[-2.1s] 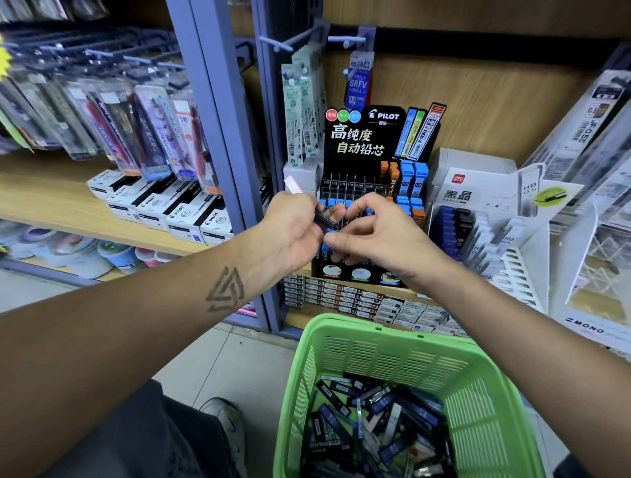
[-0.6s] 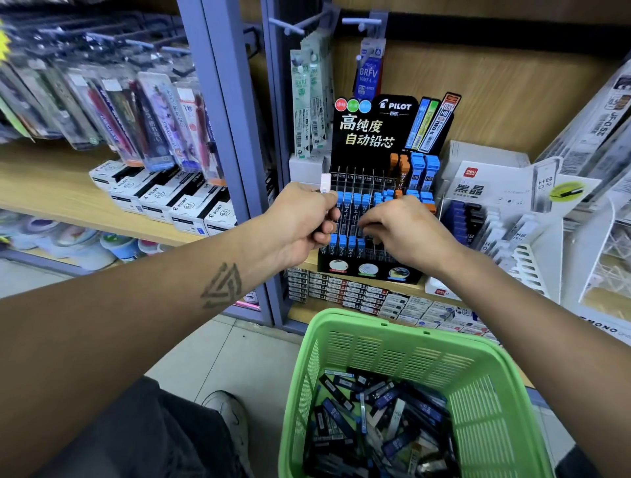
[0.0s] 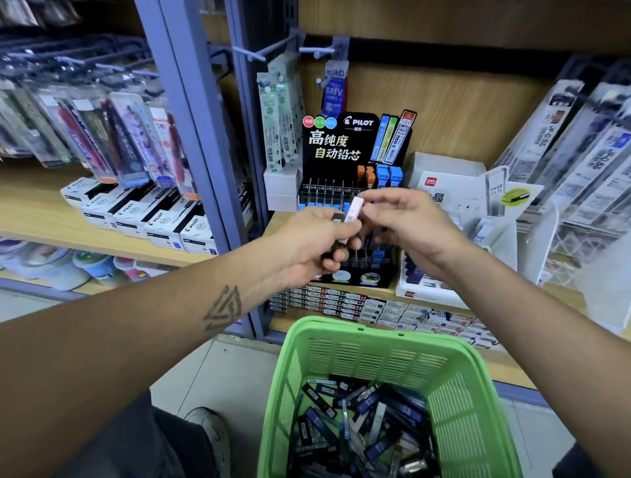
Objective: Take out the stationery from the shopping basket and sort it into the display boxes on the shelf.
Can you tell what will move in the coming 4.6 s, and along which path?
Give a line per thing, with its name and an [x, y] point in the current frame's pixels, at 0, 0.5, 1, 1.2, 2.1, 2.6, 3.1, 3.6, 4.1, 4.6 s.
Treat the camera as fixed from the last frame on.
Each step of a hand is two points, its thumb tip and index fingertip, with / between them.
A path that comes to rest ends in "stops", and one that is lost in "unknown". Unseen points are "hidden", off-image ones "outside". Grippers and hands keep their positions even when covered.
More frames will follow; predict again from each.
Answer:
pale pink lead case: [353, 211] [485, 239] [558, 273] [584, 284] hidden hidden [543, 284] stops
slim black lead case: hidden [449, 231] [567, 248] [534, 280] [548, 290] [561, 288] [546, 341] [518, 434] outside [518, 448]
left hand: [358, 228]/[358, 227] [471, 246]/[474, 252] [604, 263]/[584, 266] [560, 262]/[568, 273] [546, 308]/[559, 299] [541, 309]/[543, 294] [545, 312]/[540, 301] [519, 346]/[535, 349] [533, 420]/[544, 422] [533, 424]/[537, 409]
right hand: [365, 212]/[357, 202] [510, 239]/[510, 227] [597, 283]/[598, 266] [591, 279]/[599, 266] [565, 271]/[564, 264] [576, 301]/[575, 275] [588, 292]/[593, 282] [570, 397]/[555, 400] [512, 477]/[516, 476] [493, 475]/[497, 469]

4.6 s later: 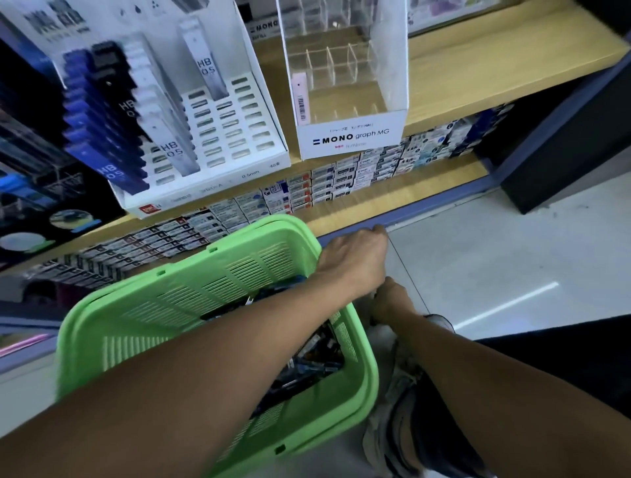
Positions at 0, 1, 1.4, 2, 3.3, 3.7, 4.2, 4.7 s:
slim black lead case: [365, 286] [304, 121] [329, 82] [324, 94] hidden hidden hidden hidden
bunch of assorted lead cases: hidden hidden hidden hidden hidden hidden [245, 325] [236, 340]
left hand: [374, 257]/[375, 240] [291, 165]/[287, 154] [275, 167]/[304, 113] [282, 173]/[297, 146] [222, 366]/[193, 330] [232, 344]/[207, 331] [251, 319]/[243, 340] [247, 316]/[236, 339]
right hand: [375, 305]/[378, 296] [319, 96]/[316, 69] [331, 67]/[327, 49] [346, 78]/[333, 69] [280, 335]/[278, 306] [258, 326]/[284, 311] [261, 336]/[260, 337] [243, 355]/[233, 342]

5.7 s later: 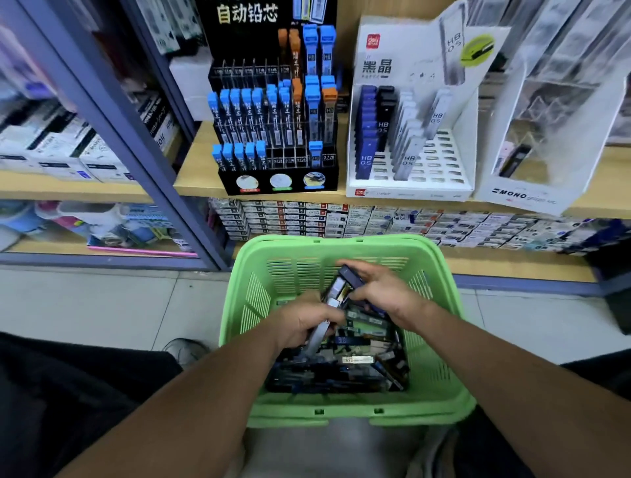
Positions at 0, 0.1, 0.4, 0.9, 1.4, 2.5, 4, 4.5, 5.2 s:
bunch of assorted lead cases: [333, 301] [333, 303] [336, 303] [334, 292] [327, 217] [391, 82] [345, 45] [301, 52] [216, 85]
navy blue lead case: [351, 276] [355, 283] [357, 279] [373, 266] [384, 218] [435, 102] hidden hidden [423, 96]
blue-capped clear lead case: hidden hidden hidden [317, 331] [307, 252] [387, 124] [384, 91] [363, 107] [267, 126]
translucent grey HB lead case: [319, 333] [320, 330] [322, 329] [328, 310] [320, 231] [396, 89] [370, 57] [308, 57] [204, 80]
left hand: [340, 326]/[338, 315] [344, 324]/[343, 313] [351, 326]/[349, 311] [356, 302]/[352, 300] [353, 223]/[348, 218] [424, 86]/[422, 72] [377, 42]/[375, 36] [342, 22]/[332, 28] [249, 41]/[237, 72]
right hand: [354, 304]/[336, 267] [360, 306]/[342, 278] [362, 300]/[344, 286] [357, 278]/[353, 268] [406, 216]/[398, 217] [447, 83]/[443, 72] [388, 112]/[382, 91] [375, 87]/[376, 82] [272, 116]/[271, 110]

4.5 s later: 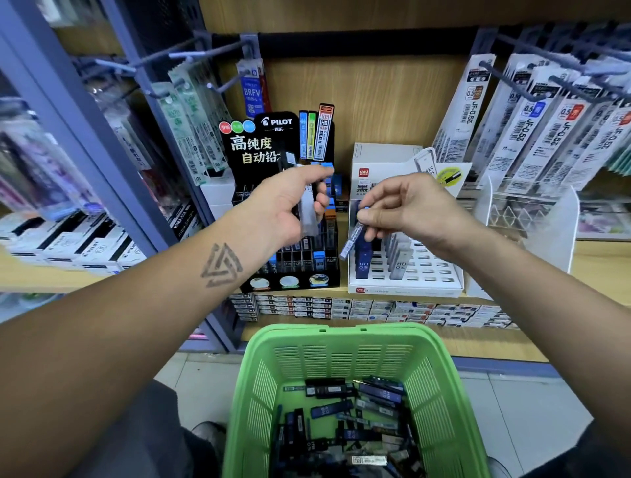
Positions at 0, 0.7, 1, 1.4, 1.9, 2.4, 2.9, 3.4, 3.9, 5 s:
bunch of assorted lead cases: [303, 195] [236, 220] [241, 220] [253, 216] [310, 219] [368, 219] [383, 218] [390, 220] [389, 225] [359, 208]
blue-capped clear lead case: [352, 239] [276, 250] [266, 262] [274, 266] [274, 266] hidden hidden hidden hidden hidden
translucent grey HB lead case: [308, 210] [231, 227] [237, 227] [253, 227] [335, 203] [427, 219] [428, 227] stops
wide black lead case: hidden hidden hidden hidden [309, 234] [364, 223] [383, 225] [391, 229] [388, 241] [416, 198]
orange-capped lead case: hidden hidden hidden hidden hidden [382, 210] [400, 216] [414, 206] hidden hidden
left hand: [334, 175]/[326, 180] [263, 188]/[253, 212] [264, 191]/[258, 211] [275, 184]/[276, 210] [336, 182]/[334, 204] [386, 196]/[388, 216] [410, 210]/[408, 215] [422, 218]/[417, 217] [426, 227]/[423, 225] [384, 204]/[381, 203]
right hand: [362, 219]/[363, 214] [280, 237]/[279, 232] [275, 258]/[274, 253] [275, 213]/[270, 207] [356, 184]/[362, 176] [437, 209]/[436, 204] [438, 214]/[432, 211] [421, 181]/[419, 188] [391, 202]/[405, 203] [432, 184]/[434, 170]

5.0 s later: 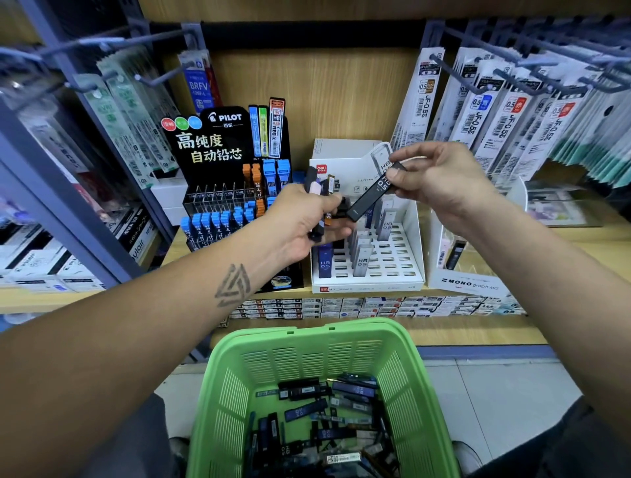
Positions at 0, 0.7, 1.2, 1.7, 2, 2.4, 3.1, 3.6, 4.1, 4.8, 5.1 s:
bunch of assorted lead cases: [317, 205] [303, 206] [302, 206] [290, 216] [271, 225] [279, 231] [288, 230] [301, 227] [314, 222] [306, 201] [319, 204]
wide black lead case: [374, 193] [337, 225] [336, 228] [338, 239] stops
navy blue lead case: hidden hidden hidden [288, 226] [270, 234] [280, 228] [292, 233] [308, 215] [349, 180] [388, 184] [385, 206]
orange-capped lead case: hidden [313, 198] [312, 198] [309, 222] [297, 226] [305, 229] [319, 233] [320, 220] [340, 213] [328, 191] [340, 194]
left hand: [341, 200]/[339, 199] [326, 197]/[321, 196] [326, 198]/[320, 198] [315, 216]/[318, 217] [299, 231]/[302, 227] [310, 240]/[311, 225] [307, 243]/[333, 229] [326, 229]/[340, 232] [339, 223]/[347, 225] [329, 203]/[332, 204] [342, 207]/[345, 208]
right hand: [389, 178]/[390, 164] [341, 219]/[340, 210] [344, 219]/[341, 220] [323, 203]/[322, 193] [313, 209]/[311, 199] [295, 212]/[298, 210] [320, 215]/[312, 201] [323, 187]/[313, 182] [378, 156]/[367, 153] [410, 183]/[394, 169] [396, 195]/[385, 181]

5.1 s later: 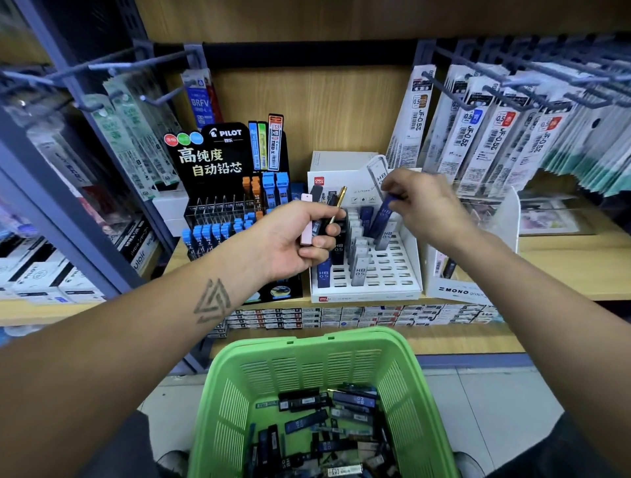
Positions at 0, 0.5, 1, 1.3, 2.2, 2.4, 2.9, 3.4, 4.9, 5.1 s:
bunch of assorted lead cases: [317, 216] [319, 216] [318, 218] [307, 219] [206, 230] [199, 238] [203, 239] [214, 243] [226, 246] [206, 228]
navy blue lead case: [382, 217] [374, 224] [370, 226] [366, 226] [352, 226] [352, 226] [352, 226] [352, 226] hidden hidden
orange-capped lead case: [337, 206] [339, 205] [334, 209] [325, 214] [250, 247] [251, 257] [255, 273] [261, 278] stops
blue-capped clear lead case: hidden hidden hidden [318, 212] [221, 220] [210, 231] [215, 232] [225, 241] [271, 210] [259, 217]
left hand: [339, 218]/[342, 219] [340, 218]/[343, 218] [338, 219]/[345, 220] [329, 225]/[335, 224] [228, 233]/[233, 239] [220, 242]/[225, 246] [227, 243]/[231, 247] [236, 248]/[247, 252] [256, 253]/[246, 250] [237, 223]/[240, 231]
right hand: [392, 206]/[381, 192] [381, 217]/[371, 209] [387, 219]/[364, 208] [338, 194]/[330, 190] [248, 246]/[238, 227] [255, 242]/[246, 233] [254, 262]/[252, 256] [251, 226]/[248, 224] [290, 200]/[290, 196] [279, 212]/[278, 209]

